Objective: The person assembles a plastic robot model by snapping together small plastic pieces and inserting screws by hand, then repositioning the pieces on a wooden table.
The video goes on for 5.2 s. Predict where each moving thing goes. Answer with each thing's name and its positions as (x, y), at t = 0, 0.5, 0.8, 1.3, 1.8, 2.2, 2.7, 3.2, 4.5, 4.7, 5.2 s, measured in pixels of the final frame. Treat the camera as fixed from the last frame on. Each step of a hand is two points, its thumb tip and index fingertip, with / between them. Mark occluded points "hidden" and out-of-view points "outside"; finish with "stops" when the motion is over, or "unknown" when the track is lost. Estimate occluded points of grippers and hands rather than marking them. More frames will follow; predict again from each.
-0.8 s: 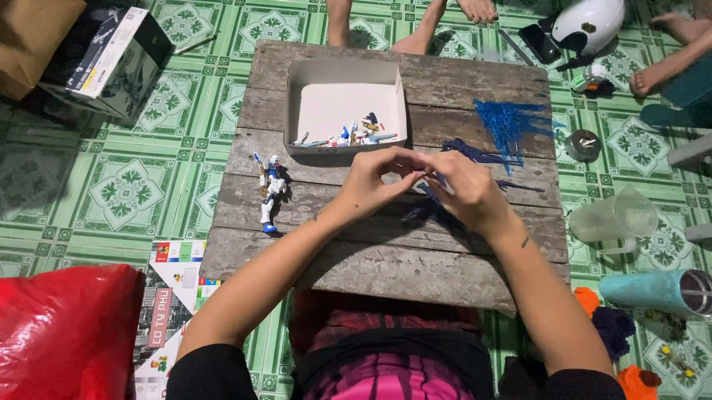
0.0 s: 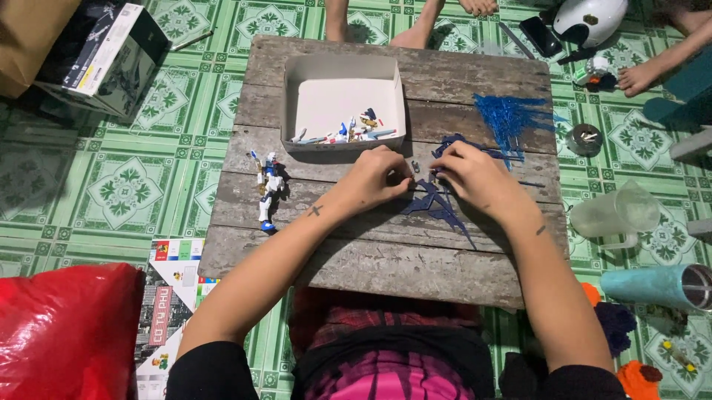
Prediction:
small dark blue plastic piece: (433, 176) (429, 181) (426, 173) (422, 174) (418, 160) (417, 160) (420, 157) (429, 158) (430, 159) (429, 163) (423, 167)
left hand: (409, 181)/(404, 177) (409, 183)/(416, 161) (411, 181)/(417, 155) (414, 180)/(418, 157) (416, 165)/(415, 138) (416, 168)/(415, 147) (423, 166)/(424, 146) (409, 170)/(415, 158) (418, 169)/(427, 155) (417, 173)/(424, 161) (416, 165)/(419, 163)
right hand: (443, 175)/(439, 170) (440, 187)/(433, 178) (436, 175)/(431, 167) (429, 174)/(426, 169) (432, 162)/(430, 159) (428, 160)/(427, 158) (430, 158)/(429, 156) (439, 159)/(434, 147) (431, 157)/(431, 145) (429, 161)/(428, 147) (426, 162)/(421, 146)

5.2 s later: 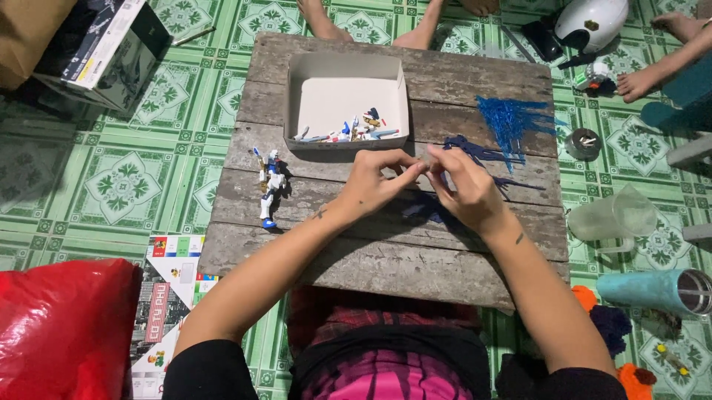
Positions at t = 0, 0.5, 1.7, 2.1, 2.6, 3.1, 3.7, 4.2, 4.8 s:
small dark blue plastic piece: (426, 168) (423, 183) (418, 204) (418, 205) (419, 205) (420, 205) hidden hidden hidden
left hand: (418, 166)/(422, 164) (422, 186)/(422, 169) (413, 203)/(425, 173) (417, 204)/(423, 176) (417, 207)/(423, 171) (414, 205)/(429, 170) (414, 202)/(425, 172) (416, 206)/(425, 173) (405, 202)/(422, 165)
right hand: (429, 163)/(425, 146) (429, 180)/(444, 141) (417, 202)/(407, 164) (415, 203)/(403, 178) (417, 208)/(407, 178) (420, 205)/(413, 172) (418, 203)/(399, 183) (413, 215)/(393, 208) (417, 213)/(414, 191)

